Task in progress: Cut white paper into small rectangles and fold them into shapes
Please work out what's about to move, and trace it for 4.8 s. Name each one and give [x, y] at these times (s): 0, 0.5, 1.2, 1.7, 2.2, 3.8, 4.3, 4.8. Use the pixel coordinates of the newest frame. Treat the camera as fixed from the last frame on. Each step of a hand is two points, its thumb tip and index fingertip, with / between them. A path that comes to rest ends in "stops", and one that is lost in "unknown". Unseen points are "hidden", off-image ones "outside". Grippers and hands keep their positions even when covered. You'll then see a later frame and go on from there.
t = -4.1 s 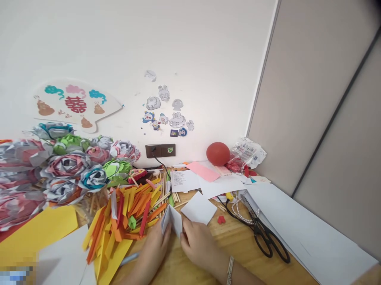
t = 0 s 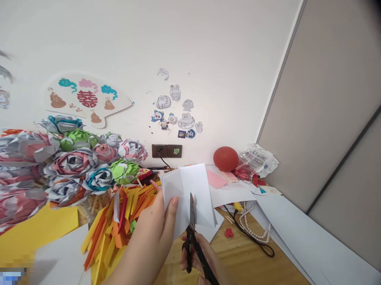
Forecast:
black scissors: [193, 237] [196, 239] [194, 240] [195, 240] hidden [198, 240] [201, 242] [202, 241]
left hand: [178, 197]/[178, 206] [179, 198]/[181, 202] [180, 198]/[179, 210] [179, 197]/[178, 209] [180, 200]/[179, 213] [182, 192]/[181, 199] [186, 198]/[182, 208] [188, 198]/[183, 207]
right hand: [193, 248]/[179, 240] outside/[183, 237] outside/[182, 240] outside/[182, 238] unknown

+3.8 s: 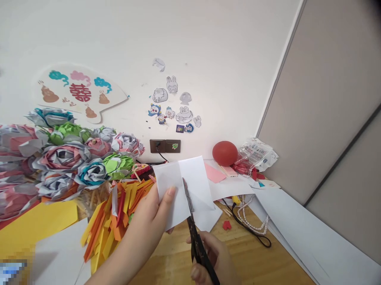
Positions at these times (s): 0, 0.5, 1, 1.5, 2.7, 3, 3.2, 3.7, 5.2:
black scissors: [195, 234] [197, 235] [199, 234] [202, 237] [209, 235] stops
creased white paper stack: [183, 188] [187, 194] [186, 193] [189, 196] [191, 207] [191, 209] [190, 208] [192, 211] [192, 214]
small white paper rectangles: hidden hidden hidden hidden [206, 201] [206, 202] [205, 202] [208, 206] [208, 209]
left hand: [177, 186]/[177, 194] [182, 192]/[178, 203] [184, 192]/[179, 202] [187, 194]/[183, 202] [195, 201]/[190, 213] [196, 202]/[191, 214] [196, 202]/[191, 215] [199, 205]/[194, 222] [203, 209]/[193, 224]
right hand: [191, 274]/[185, 244] [190, 271]/[189, 243] [192, 253]/[188, 240] [189, 253]/[190, 241] [197, 233]/[196, 241] [192, 234]/[194, 242] [192, 232]/[192, 242] [198, 227]/[195, 246] [192, 230]/[195, 240]

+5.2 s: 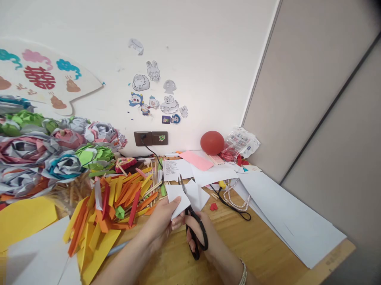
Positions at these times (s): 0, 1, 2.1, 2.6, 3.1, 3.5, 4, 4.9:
black scissors: [192, 218] hidden [252, 218] stops
creased white paper stack: [178, 199] [180, 202] [150, 233] [151, 232] [153, 236] [155, 239] [168, 223] [158, 213]
square white paper stack: [203, 197] [203, 197] [203, 197] [203, 197] [203, 197] [203, 197] [203, 197] [187, 200]
small white paper rectangles: [193, 194] [193, 194] [192, 209] hidden hidden hidden hidden hidden
left hand: [188, 194]/[180, 209] [189, 197]/[182, 212] [156, 215]/[163, 229] [158, 216]/[162, 224] unknown

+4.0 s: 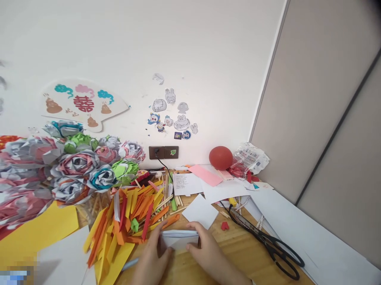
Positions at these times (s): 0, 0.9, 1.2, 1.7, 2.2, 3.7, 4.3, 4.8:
creased white paper stack: [179, 239] [170, 227] [181, 212] [188, 207] stops
square white paper stack: [200, 212] [200, 215] [225, 193] [228, 192] [216, 205] [208, 239] [213, 246] [216, 252]
left hand: [167, 246]/[167, 222] [163, 234]/[162, 230] [172, 215]/[173, 208] unknown
right hand: [191, 247]/[185, 228] [208, 215]/[208, 205] [229, 196]/[224, 197] [231, 195]/[226, 194] [223, 206]/[218, 205] [199, 238]/[193, 247] [200, 233]/[192, 225] [194, 240]/[195, 240]

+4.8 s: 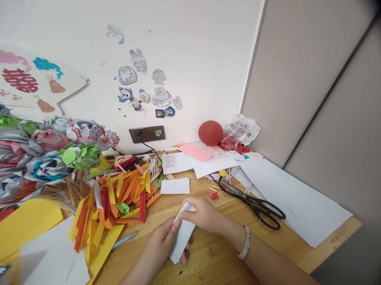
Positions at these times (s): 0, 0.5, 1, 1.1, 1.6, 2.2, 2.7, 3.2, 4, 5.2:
black scissors: [254, 203] [254, 203] [254, 203] [254, 203] [254, 203] [254, 203] [254, 203] [254, 203] [244, 200] hidden
square white paper stack: [183, 233] [186, 229] [184, 217] [183, 214] [169, 219] [170, 211] [175, 213] [171, 217] [164, 196] [152, 171]
left hand: [186, 218]/[188, 232] [183, 218]/[183, 234] [174, 214]/[176, 225] [172, 212]/[173, 224] [163, 208]/[164, 216] [175, 218]/[174, 203] [173, 215]/[173, 223] [168, 209]/[166, 205] [161, 191]/[158, 195] [147, 173]/[146, 179]
right hand: [181, 214]/[182, 214] [188, 197]/[198, 208] [193, 188]/[199, 201] [194, 188]/[199, 201] [172, 234]/[168, 202] [179, 218]/[173, 214] [182, 213]/[175, 216] [182, 197]/[185, 206] [255, 208]/[241, 196] unknown

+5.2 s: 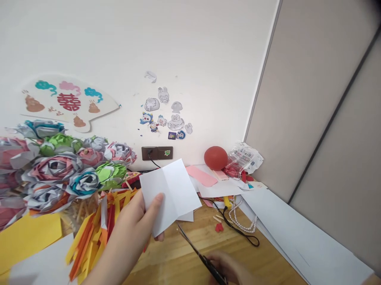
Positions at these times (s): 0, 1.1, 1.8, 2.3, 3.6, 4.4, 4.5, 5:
black scissors: hidden [191, 240] [193, 238] [194, 238] [200, 236] [201, 234] [202, 234] [205, 237]
square white paper stack: [170, 195] [180, 200] [181, 200] [180, 199] [181, 201] [181, 201] [183, 203] [185, 205]
left hand: [167, 197]/[162, 201] [175, 198]/[171, 203] [177, 199]/[171, 205] [175, 199]/[170, 206] [179, 199]/[175, 200] [181, 202]/[175, 203] [182, 202]/[176, 204] [184, 205]/[178, 206]

